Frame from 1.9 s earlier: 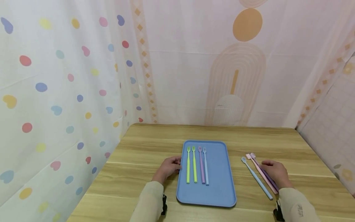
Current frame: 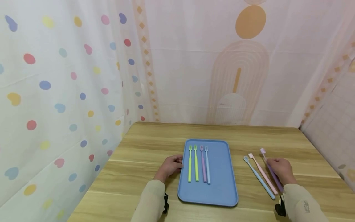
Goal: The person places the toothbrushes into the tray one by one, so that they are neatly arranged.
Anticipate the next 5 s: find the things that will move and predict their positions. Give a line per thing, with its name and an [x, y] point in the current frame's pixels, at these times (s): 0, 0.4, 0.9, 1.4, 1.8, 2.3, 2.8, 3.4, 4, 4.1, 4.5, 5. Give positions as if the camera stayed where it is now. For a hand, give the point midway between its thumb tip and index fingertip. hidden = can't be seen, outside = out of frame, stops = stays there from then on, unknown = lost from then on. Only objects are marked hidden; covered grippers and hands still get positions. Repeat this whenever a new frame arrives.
purple toothbrush: [272, 171] [273, 171] [273, 167] [269, 162] [264, 160] [260, 159] [254, 157] [246, 157] [239, 157] [238, 157] [234, 157] [229, 158]
right hand: [259, 162] [260, 161] [261, 157] [257, 152] [253, 150] [249, 148] [243, 148] [235, 148] [229, 147] [228, 147] [224, 147] [219, 148]

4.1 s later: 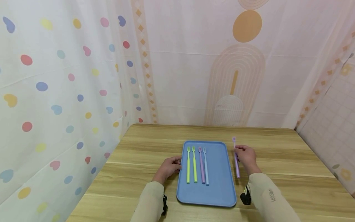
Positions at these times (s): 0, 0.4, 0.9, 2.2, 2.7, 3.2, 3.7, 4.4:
purple toothbrush: [236, 158] [232, 158] [227, 159] [213, 164] [212, 165] stops
right hand: [226, 148] [222, 148] [217, 149] [204, 155] [203, 156] [202, 157] [202, 157] [207, 152]

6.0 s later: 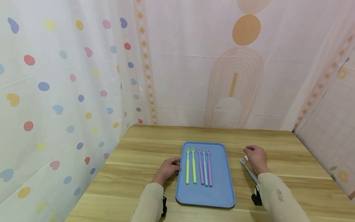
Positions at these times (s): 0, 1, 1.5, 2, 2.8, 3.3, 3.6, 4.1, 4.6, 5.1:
right hand: [236, 148] [244, 154] [245, 156] [246, 159] [246, 165] stops

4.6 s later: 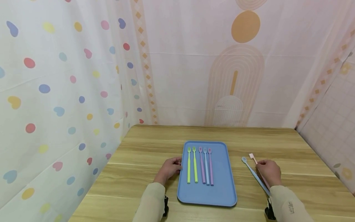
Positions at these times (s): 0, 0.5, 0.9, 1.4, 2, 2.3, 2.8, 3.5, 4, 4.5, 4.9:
pink toothbrush: [263, 175] [263, 175] [265, 170] [261, 164] [256, 161] [253, 161] [252, 160] [246, 159] [243, 159] [238, 158] [233, 159]
right hand: [248, 164] [248, 165] [251, 160] [248, 154] [243, 151] [241, 151] [240, 150] [235, 149] [232, 149] [227, 149] [223, 150]

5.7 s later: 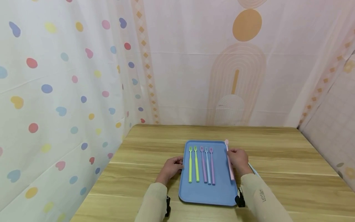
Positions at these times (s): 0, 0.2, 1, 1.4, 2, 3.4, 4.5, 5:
pink toothbrush: [229, 160] [229, 161] [229, 162] [227, 162] [222, 162] [218, 166] stops
right hand: [220, 152] [219, 153] [219, 154] [218, 153] [213, 155] [209, 158] [223, 150] [233, 152]

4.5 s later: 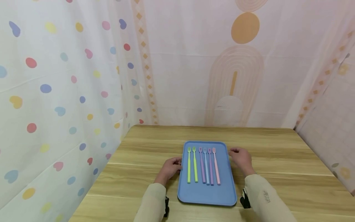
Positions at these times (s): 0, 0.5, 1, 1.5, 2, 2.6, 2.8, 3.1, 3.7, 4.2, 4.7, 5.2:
light blue toothbrush: [258, 178] [258, 178] [258, 178] [257, 177] [257, 178] [257, 178] [257, 178] [257, 177] [257, 174] [255, 172] [250, 169] [245, 166]
right hand: [221, 151] [231, 152] [240, 158] [242, 165] [242, 167] [242, 169] [242, 169] [241, 169] [243, 166] [242, 163] [237, 161] [233, 158]

